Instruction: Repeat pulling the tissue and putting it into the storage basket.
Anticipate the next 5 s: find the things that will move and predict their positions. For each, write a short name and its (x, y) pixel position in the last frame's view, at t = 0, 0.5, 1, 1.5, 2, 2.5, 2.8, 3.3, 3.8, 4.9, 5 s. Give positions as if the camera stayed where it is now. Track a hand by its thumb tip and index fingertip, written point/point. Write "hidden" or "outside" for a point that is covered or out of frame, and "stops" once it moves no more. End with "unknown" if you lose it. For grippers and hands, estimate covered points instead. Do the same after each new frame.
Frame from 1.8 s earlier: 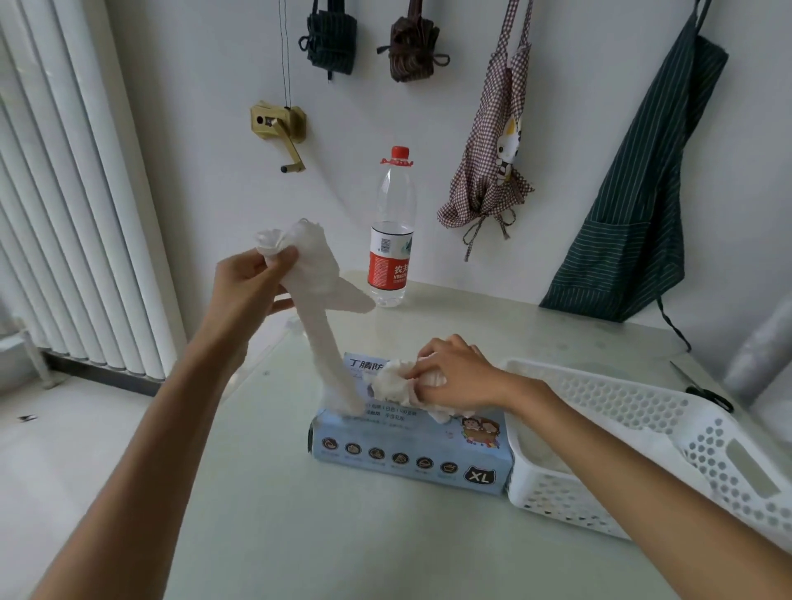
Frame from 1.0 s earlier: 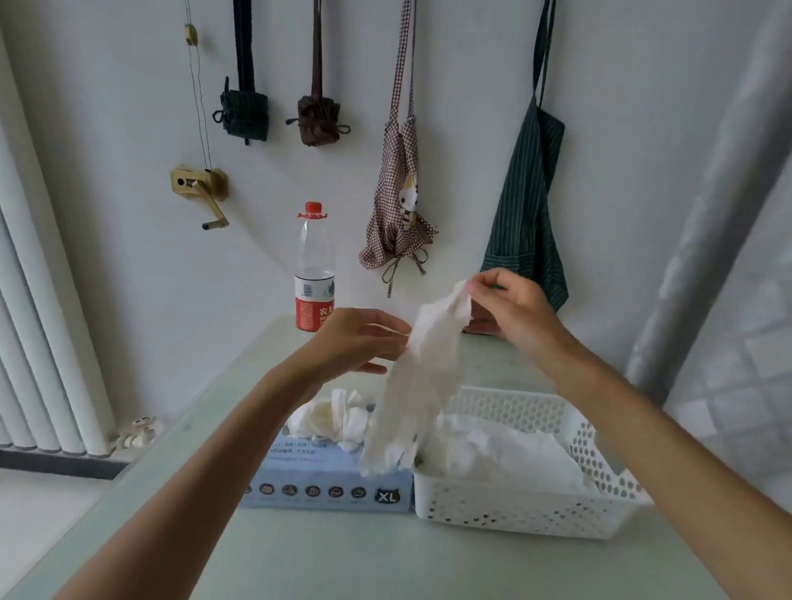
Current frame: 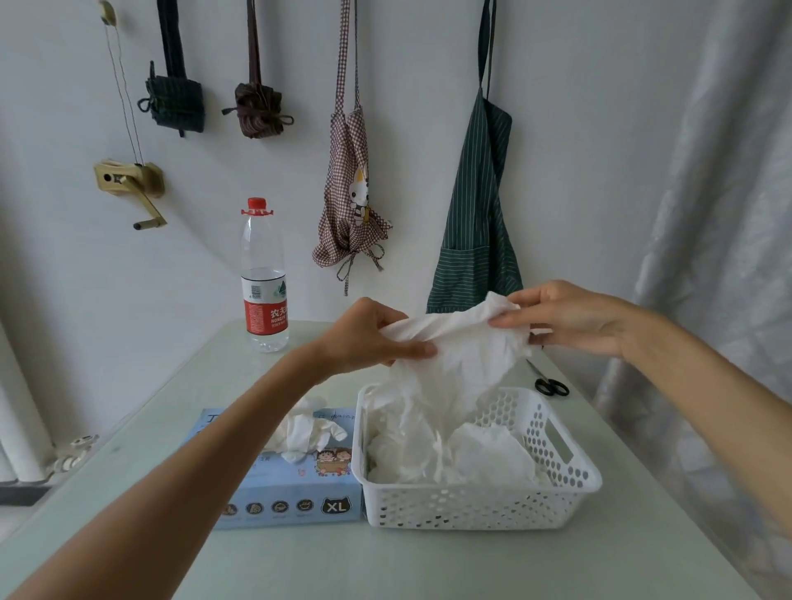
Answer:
white disposable glove: (448, 369) (454, 352) (437, 354) (457, 447) (444, 449) (441, 449) (467, 454) (455, 461) (424, 455) (451, 458) (451, 458)
left hand: (435, 348)/(420, 351) (422, 309)/(430, 330) (383, 282)/(387, 298) (449, 402)/(444, 385) (412, 441)/(391, 420) (389, 421)/(393, 412) (457, 454)/(458, 412) (419, 494)/(435, 430) (418, 447)/(419, 417) (234, 425)/(240, 417) (243, 406)/(245, 397)
right hand: (491, 329)/(477, 322) (519, 278)/(514, 286) (500, 292)/(489, 297) (517, 403)/(515, 405) (492, 435)/(488, 412) (521, 428)/(513, 431) (508, 427)/(496, 417) (507, 496)/(481, 438) (441, 493)/(432, 459) (292, 390)/(297, 395) (289, 389)/(293, 398)

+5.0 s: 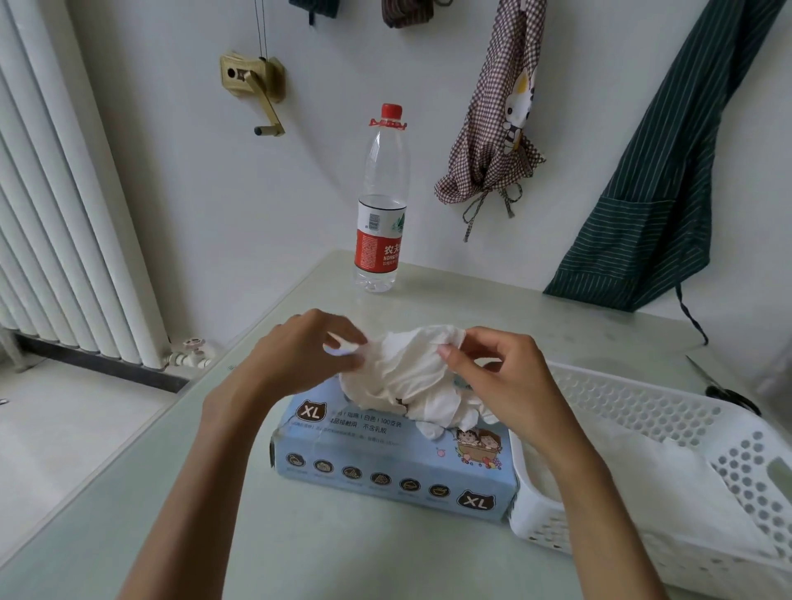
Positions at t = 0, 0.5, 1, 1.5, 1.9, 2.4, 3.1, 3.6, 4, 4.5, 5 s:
white disposable glove: (408, 359) (415, 371) (434, 365) (436, 360) (461, 352) (516, 299) (721, 369) outside outside outside outside
left hand: (373, 354)/(373, 344) (447, 358)/(436, 345) (404, 375)/(413, 360) (413, 374)/(403, 352) (396, 398)/(390, 392) (399, 398)/(370, 412) (634, 374)/(581, 292) (626, 347)/(628, 374) (760, 394)/(733, 327) (697, 364)/(648, 406) (617, 296)/(623, 293)
right hand: (438, 348)/(438, 359) (430, 372)/(421, 359) (469, 334)/(458, 342) (470, 339)/(488, 347) (525, 322)/(539, 323) (555, 251)/(553, 250) (635, 308)/(622, 260) outside/(786, 348) (789, 281)/(782, 308) outside outside

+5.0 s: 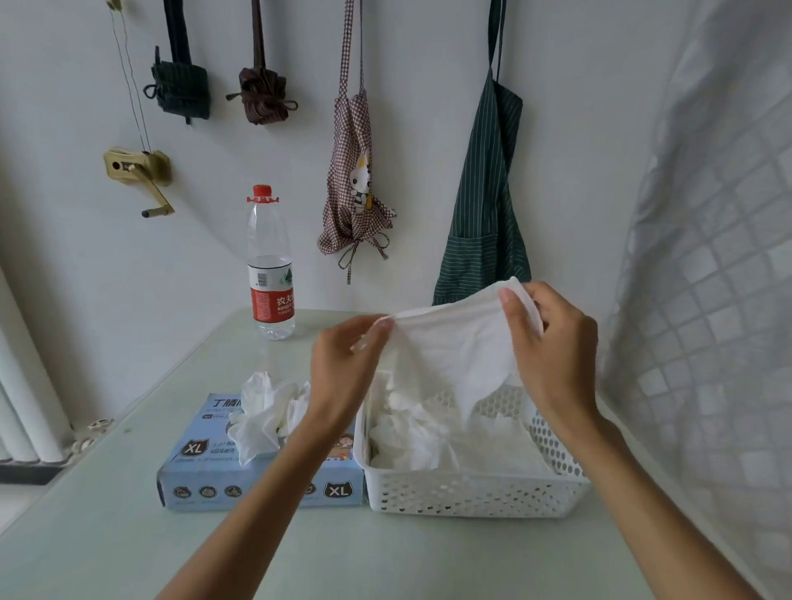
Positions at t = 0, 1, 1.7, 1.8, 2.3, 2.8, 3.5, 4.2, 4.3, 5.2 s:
white disposable glove: (448, 359) (466, 442) (456, 444) (456, 447) (444, 442) stops
white disposable glove: (260, 414) (260, 414) (260, 414) (260, 414) (260, 414) (259, 411) (284, 386) (336, 366) (345, 369) (445, 352)
left hand: (387, 317)/(396, 314) (408, 415)/(427, 397) (408, 481)/(428, 412) (407, 477)/(429, 419) (382, 397)/(383, 380) (252, 399)/(250, 407) (276, 377)/(282, 349) (322, 379)/(319, 357) (348, 404)/(339, 369) (382, 320)/(394, 330)
right hand: (508, 286)/(508, 311) (526, 407)/(514, 386) (495, 478)/(478, 424) (498, 483)/(477, 428) (486, 449)/(475, 412) (290, 415)/(286, 403) (312, 374)/(304, 368) (349, 334)/(353, 342) (351, 328)/(358, 342) (514, 302)/(507, 314)

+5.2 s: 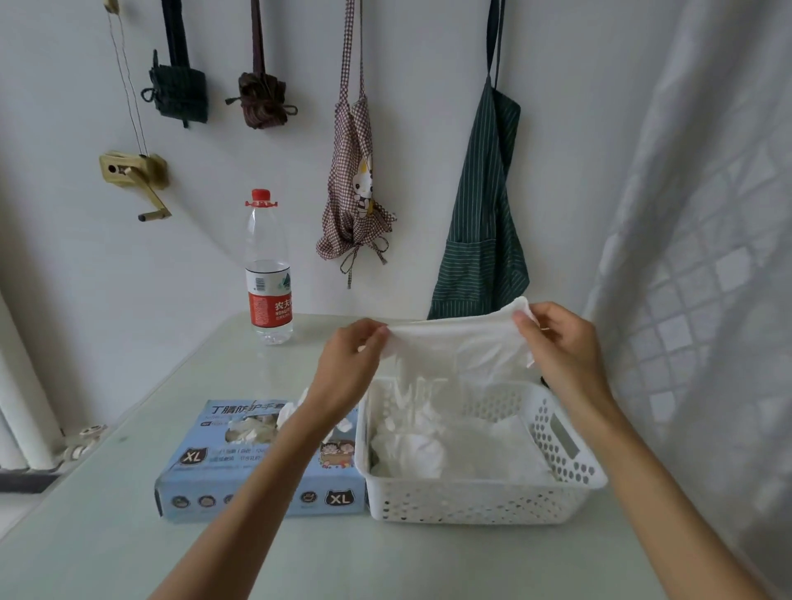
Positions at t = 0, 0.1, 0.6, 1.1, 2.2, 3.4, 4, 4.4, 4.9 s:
white disposable glove: (448, 359) (443, 365) (451, 432) (459, 442) (456, 445) (422, 442) stops
left hand: (384, 326)/(396, 336) (368, 322)/(382, 335) (420, 376)/(415, 371) (412, 394)/(431, 391) (415, 481)/(420, 413) (376, 419)/(389, 386) (274, 411)/(277, 408) (251, 411)/(248, 410) (271, 395)/(267, 392)
right hand: (516, 309)/(510, 320) (515, 307)/(507, 319) (508, 394)/(507, 392) (528, 416)/(511, 393) (517, 432)/(494, 426) (451, 428)/(450, 399) (308, 412)/(312, 408) (332, 396)/(334, 393) (299, 386)/(304, 361)

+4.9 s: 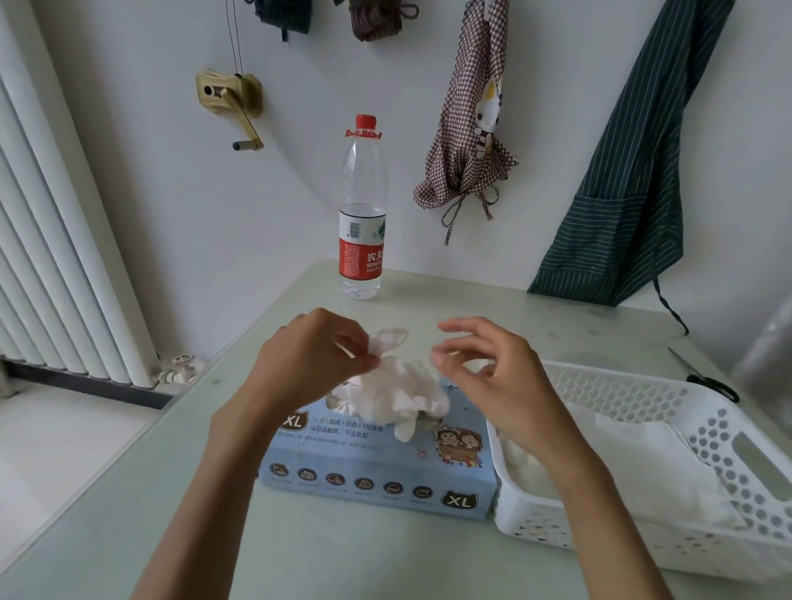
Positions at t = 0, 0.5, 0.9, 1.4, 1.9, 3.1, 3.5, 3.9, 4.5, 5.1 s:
white disposable glove: (390, 390) (372, 391) (386, 389) (392, 375) (387, 378) (429, 370) (394, 372) (393, 381) (440, 344) (462, 327)
white disposable glove: hidden hidden hidden hidden hidden (340, 405) (342, 399) (343, 387) (346, 391) (373, 406)
left hand: (385, 361)/(381, 357) (342, 389)/(331, 374) (393, 347)/(387, 335) (380, 387)/(370, 355) (347, 363)/(373, 359) (372, 388)/(354, 339) (373, 339)/(370, 324) (332, 334)/(326, 326) (323, 348)/(317, 340) (385, 386)/(378, 358)
right hand: (427, 357)/(430, 325) (393, 406)/(414, 339) (386, 373)/(401, 337) (439, 353)/(443, 362) (423, 372)/(449, 343) (444, 360)/(455, 348) (426, 317)/(422, 299) (393, 380)/(399, 345) (451, 278)/(453, 283) (498, 241)/(488, 252)

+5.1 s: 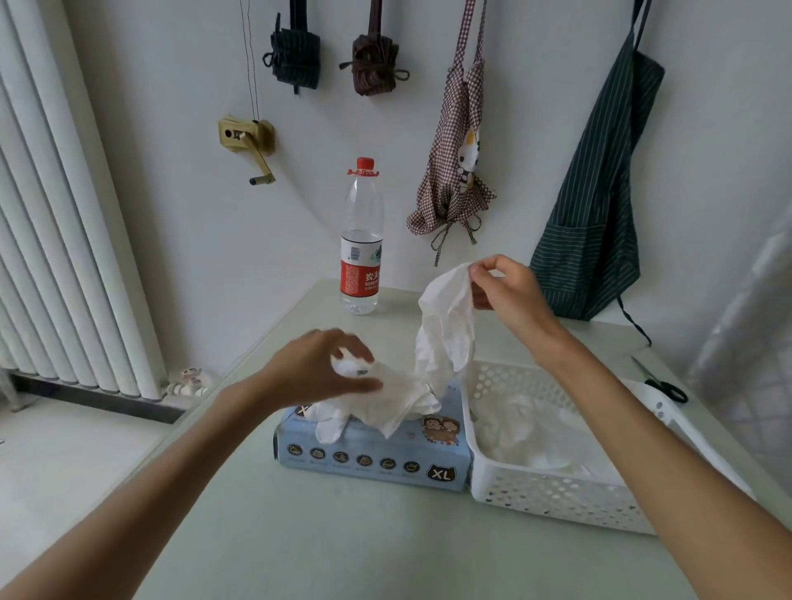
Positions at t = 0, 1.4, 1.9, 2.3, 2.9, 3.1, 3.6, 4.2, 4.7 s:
white disposable glove: (443, 334) (581, 393) (581, 376) (602, 372) (582, 374) (562, 346) (550, 437) (556, 443) (549, 438)
white disposable glove: (371, 398) (335, 392) stops
left hand: (381, 379)/(376, 358) (560, 367)/(542, 298) (594, 352)/(576, 333) (604, 325)/(572, 301) (551, 323)/(551, 323) (516, 291)/(522, 291) (551, 382)/(544, 375) (554, 374)/(548, 366) (501, 389)/(499, 383)
right hand: (468, 266)/(460, 275) (600, 339)/(583, 331) (628, 295)/(614, 301) (629, 283)/(602, 286) (661, 297)/(657, 305) (639, 283)/(638, 278) (629, 404)/(612, 411) (639, 452)/(605, 416) (649, 442)/(609, 407)

